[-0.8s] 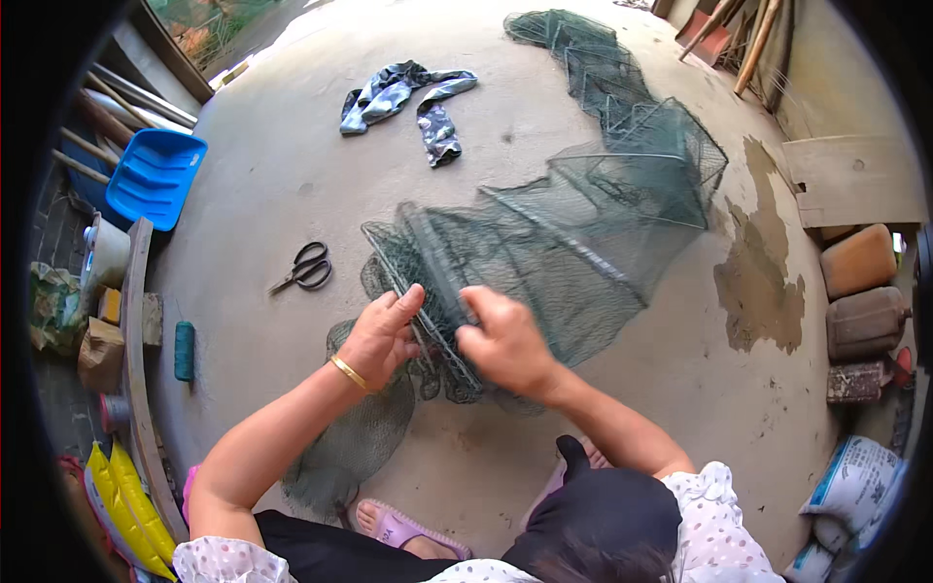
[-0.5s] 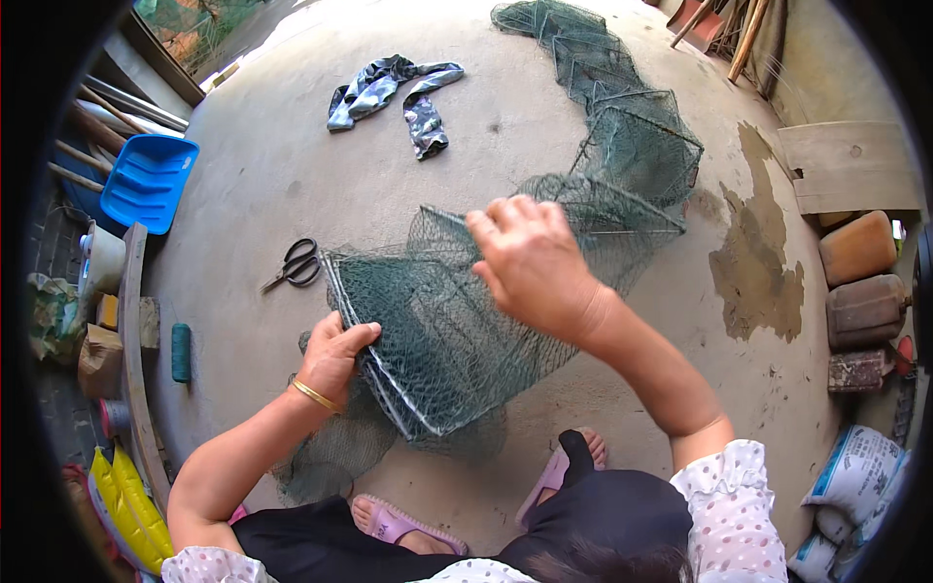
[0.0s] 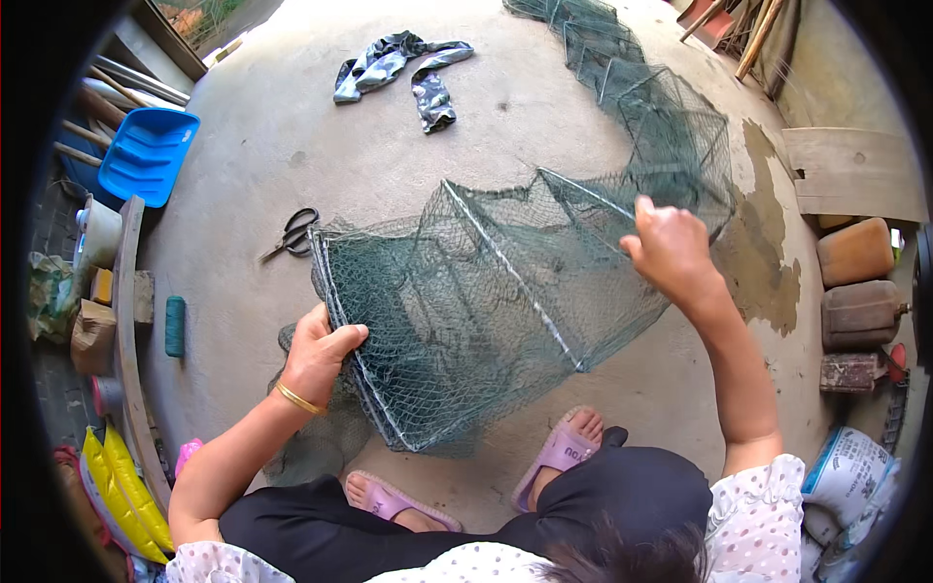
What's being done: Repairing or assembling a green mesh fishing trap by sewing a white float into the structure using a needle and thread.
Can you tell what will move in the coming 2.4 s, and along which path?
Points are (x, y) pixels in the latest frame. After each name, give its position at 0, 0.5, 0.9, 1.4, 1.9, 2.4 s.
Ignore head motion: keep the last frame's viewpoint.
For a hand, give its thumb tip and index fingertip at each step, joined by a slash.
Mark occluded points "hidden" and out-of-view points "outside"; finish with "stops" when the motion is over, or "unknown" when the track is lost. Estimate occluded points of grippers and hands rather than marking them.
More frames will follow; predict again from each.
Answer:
green mesh fishing trap: (605, 226) (611, 265) (547, 223) (551, 225) (565, 274) (569, 258)
left hand: (364, 330)/(370, 314) (414, 317)/(408, 323) (388, 334)/(390, 314) (311, 360)/(319, 333) (262, 399)/(264, 368) (182, 446)/(179, 437)
right hand: (627, 242)/(642, 227) (478, 354)/(485, 359) (430, 329)/(449, 323) (644, 169)/(661, 177) (631, 233)/(636, 232) (671, 208)/(687, 198)

